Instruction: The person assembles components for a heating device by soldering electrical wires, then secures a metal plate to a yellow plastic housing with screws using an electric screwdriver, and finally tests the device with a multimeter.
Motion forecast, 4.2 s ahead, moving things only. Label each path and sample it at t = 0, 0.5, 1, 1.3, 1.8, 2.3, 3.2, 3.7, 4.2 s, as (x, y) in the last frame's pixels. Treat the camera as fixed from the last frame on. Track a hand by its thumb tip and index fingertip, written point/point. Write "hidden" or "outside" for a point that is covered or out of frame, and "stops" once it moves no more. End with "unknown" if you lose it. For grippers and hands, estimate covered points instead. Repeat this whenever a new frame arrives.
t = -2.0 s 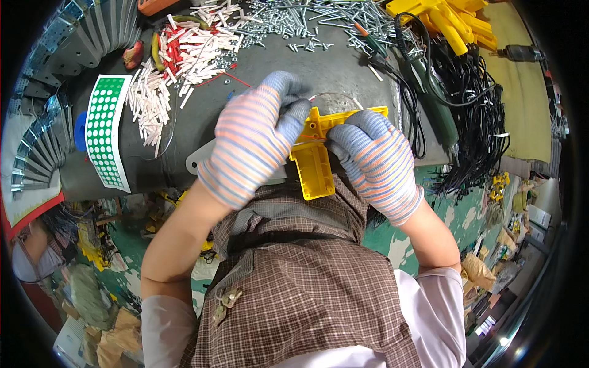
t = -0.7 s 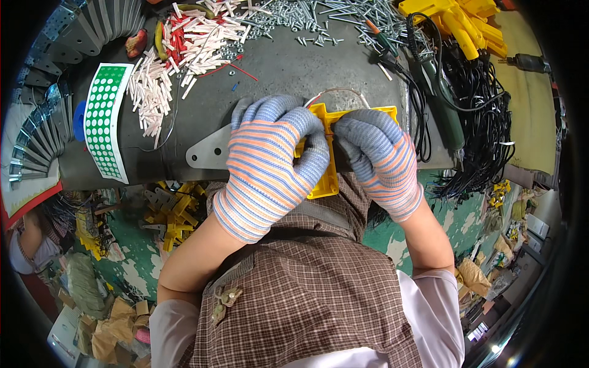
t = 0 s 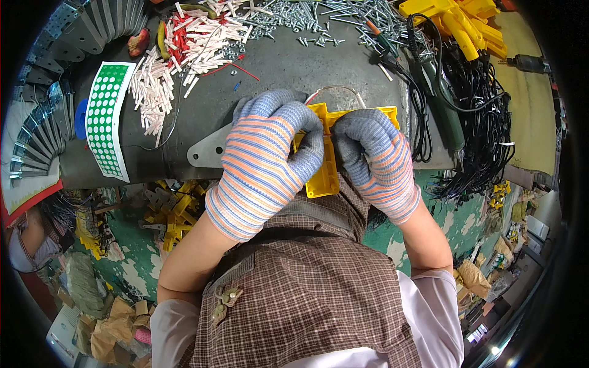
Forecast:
left hand: (306, 136)/(306, 122) (306, 134)/(307, 122) (306, 133)/(308, 117) (314, 136)/(316, 118) (312, 136)/(313, 120) (318, 142)/(313, 123) (322, 136)/(317, 121) (314, 136)/(314, 121) (321, 142)/(321, 127)
right hand: (337, 143)/(339, 131) (337, 141)/(342, 129) (338, 142)/(342, 128) (338, 144)/(342, 131) (336, 144)/(342, 129) (341, 142)/(339, 119) (340, 129)/(342, 120) (340, 139)/(336, 130) (338, 148)/(337, 139)

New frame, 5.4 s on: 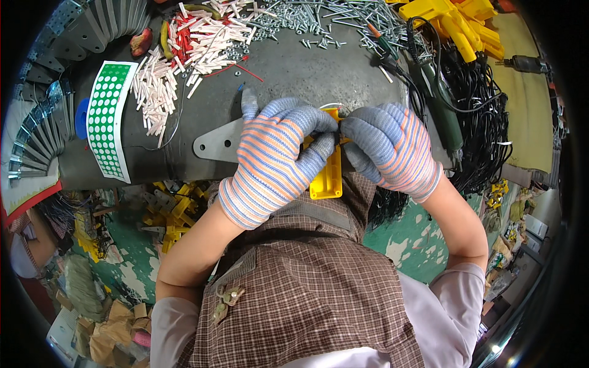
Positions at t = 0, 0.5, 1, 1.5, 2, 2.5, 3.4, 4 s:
yellow plastic housing base half: (337, 144) (340, 145) (341, 144) (344, 139) (343, 139) (331, 134) stops
gray metal heating plate: (228, 143) (231, 140) (233, 139) (235, 139) (238, 136) (244, 128) stops
black power cord: (417, 106) (415, 107) (416, 97) (423, 105) (439, 117) (431, 109) (423, 117) (423, 117)
black and orange soldering iron: hidden hidden hidden hidden hidden outside outside (470, 99)
thin solder wire: (178, 124) (178, 124) (178, 124) (178, 124) hidden hidden (131, 164) (160, 152)
white insulating sleeve: hidden hidden hidden hidden (393, 114) (379, 103) stops
left hand: (331, 142)/(327, 130) (325, 138)/(324, 127) (332, 134)/(329, 123) (329, 135)/(330, 129) (319, 134)/(322, 130) (233, 57)/(217, 34) (275, 142)/(265, 126) (312, 126)/(306, 113)
right hand: (351, 150)/(346, 127) (349, 140)/(349, 119) (356, 141)/(358, 122) (377, 154)/(381, 145) (402, 147)/(408, 135) (403, 156)/(420, 132) outside (477, 98)/(483, 81)

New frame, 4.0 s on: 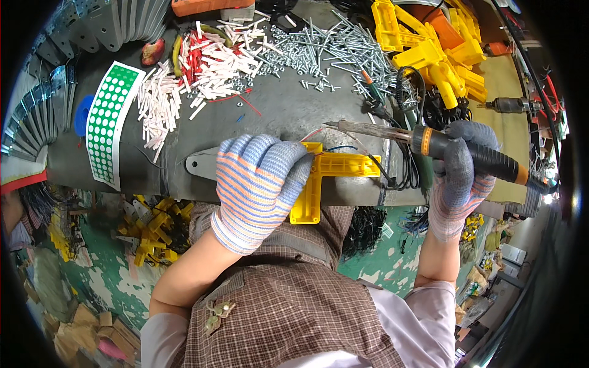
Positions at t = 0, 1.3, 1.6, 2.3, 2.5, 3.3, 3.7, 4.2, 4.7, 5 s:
black power cord: (405, 160) (405, 160) (405, 160) (405, 160) (405, 160) (405, 160) (405, 160) (405, 160) (405, 160) (425, 142)
black and orange soldering iron: (445, 146) (438, 144) (446, 171) (437, 170) (441, 173) (478, 125) outside outside outside outside
left hand: (302, 162)/(299, 150) (301, 161)/(300, 145) (305, 196)/(303, 178) (304, 182)/(303, 166) (305, 182)/(305, 165) (289, 59)/(285, 42) (270, 173)/(269, 152) (293, 193)/(296, 170) (221, 152)/(224, 131) (358, 110)/(349, 99)
right hand: (451, 145)/(458, 130) (449, 147)/(459, 134) (458, 174)/(466, 159) (443, 173)/(457, 160) (447, 174)/(460, 163) (499, 126)/(495, 110) (351, 6)/outside (306, 12)/outside (380, 135)/(382, 115) (370, 168)/(375, 155)

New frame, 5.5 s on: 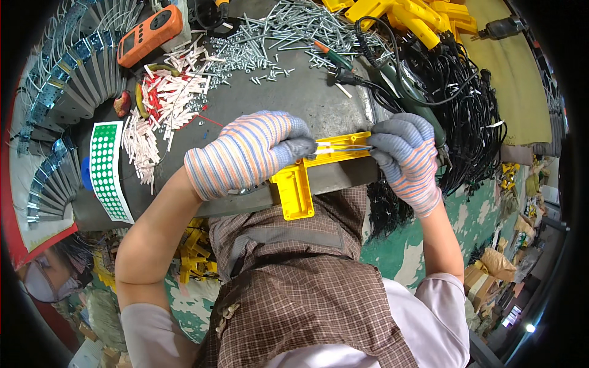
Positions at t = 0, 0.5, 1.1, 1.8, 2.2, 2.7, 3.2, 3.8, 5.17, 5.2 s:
gray metal heating plate: (238, 190) (216, 174) stops
black power cord: (387, 103) (384, 112) (382, 120) (385, 120) stops
white insulating sleeve: (323, 144) (319, 153) (304, 156) (304, 152) (300, 154) (299, 142) stops
white insulating sleeve: (323, 152) (326, 179) (326, 179) hidden hidden (326, 172) (321, 169) hidden (326, 161) (325, 161)
left hand: (304, 152)/(300, 148) (301, 161)/(299, 148) (294, 161)/(296, 144) (310, 175)/(310, 159) (306, 177)/(305, 159) (301, 176)/(301, 162) (302, 176)/(301, 161) (300, 168)/(298, 152) stops
right hand: (372, 155)/(375, 141) (334, 163)/(340, 158) (330, 163)/(330, 158) (344, 182)/(342, 160) (332, 195)/(336, 170) (340, 184)/(342, 173) (332, 179)/(335, 169) (320, 162)/(320, 150) (336, 172)/(337, 161) (336, 172)/(337, 161)

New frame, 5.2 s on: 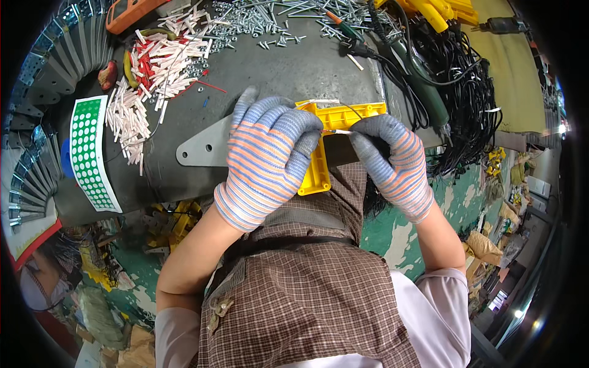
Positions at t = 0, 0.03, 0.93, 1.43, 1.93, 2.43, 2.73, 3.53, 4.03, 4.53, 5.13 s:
yellow plastic housing base half: (323, 132) (323, 132) (315, 136) (307, 136) (313, 137) (312, 137) (315, 135) (317, 132) (326, 135) (344, 142) (344, 142)
gray metal heating plate: (217, 145) (217, 145) (251, 160) (241, 158) (236, 149) (208, 146) (207, 147) (208, 146) (213, 149) (243, 150) (243, 150)
black power cord: (411, 96) (412, 96) (408, 94) (410, 97) (410, 98) (411, 96) (398, 79) stops
green and orange screwdriver: (344, 27) (344, 27) (344, 27) (344, 27) (344, 27) (344, 27) (344, 27) (396, 142) (380, 128) (352, 128) (382, 126)
white insulating sleeve: (325, 101) (325, 101) (329, 107) (322, 105) (322, 102) (326, 99) (324, 112) (326, 109) (329, 110) (311, 120) (311, 120)
white insulating sleeve: (342, 132) (342, 132) hidden hidden hidden hidden (331, 156) stops
left hand: (315, 138)/(313, 127) (315, 138)/(313, 126) (312, 112)/(307, 97) (307, 113)/(303, 99) (306, 108)/(302, 101) (306, 106)/(297, 94) (298, 110)/(290, 98) (301, 108)/(292, 97) (306, 110)/(296, 95) (473, 192)/(485, 122) (356, 164)/(335, 84)
right hand: (354, 144)/(355, 132) (354, 143)/(355, 133) (333, 157)/(333, 140) (319, 140)/(326, 130) (322, 142)/(331, 133) (321, 146)/(323, 127) (343, 76)/(349, 71) (392, 149)/(393, 134) (386, 136)/(386, 121) (365, 119)/(359, 106) (403, 126)/(392, 121)

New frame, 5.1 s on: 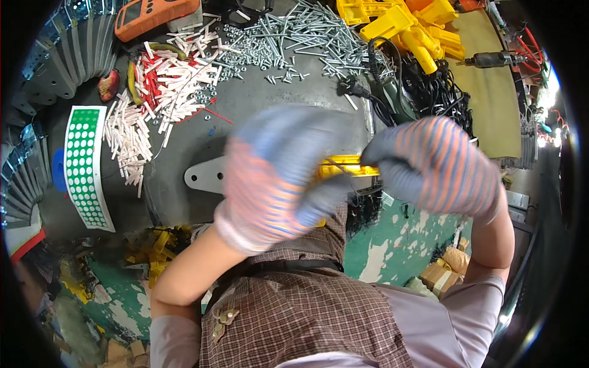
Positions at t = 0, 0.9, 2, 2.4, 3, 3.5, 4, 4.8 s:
yellow plastic housing base half: (331, 169) (280, 164) (265, 165) (261, 167) (256, 168) (260, 158) (266, 156) (266, 186)
gray metal heating plate: (214, 175) (229, 178) (223, 196) (195, 175) (183, 176) (175, 180) (178, 180) (192, 175)
black power cord: (380, 109) (387, 126) (378, 114) (371, 111) (382, 133) (383, 128) (383, 128) (378, 120)
green and orange screwdriver: (370, 163) (314, 72) stops
yellow plastic housing cover half: hidden (412, 44) (412, 44) (412, 44) (412, 44) (409, 20) (443, 106) (282, 173)
left hand: (350, 197)/(338, 131) (259, 194)/(251, 144) (302, 144)/(293, 88) (272, 208)/(280, 195) (264, 186)/(269, 160) (256, 186)/(281, 146) (262, 180)/(283, 143) (258, 230)/(259, 220)
right hand: (389, 165)/(379, 159) (377, 178)/(380, 162) (357, 158)/(345, 145) (348, 160)/(340, 141) (277, 156)/(285, 140) (390, 41)/(402, 26) (420, 84)/(416, 71) (305, 173)/(298, 134)

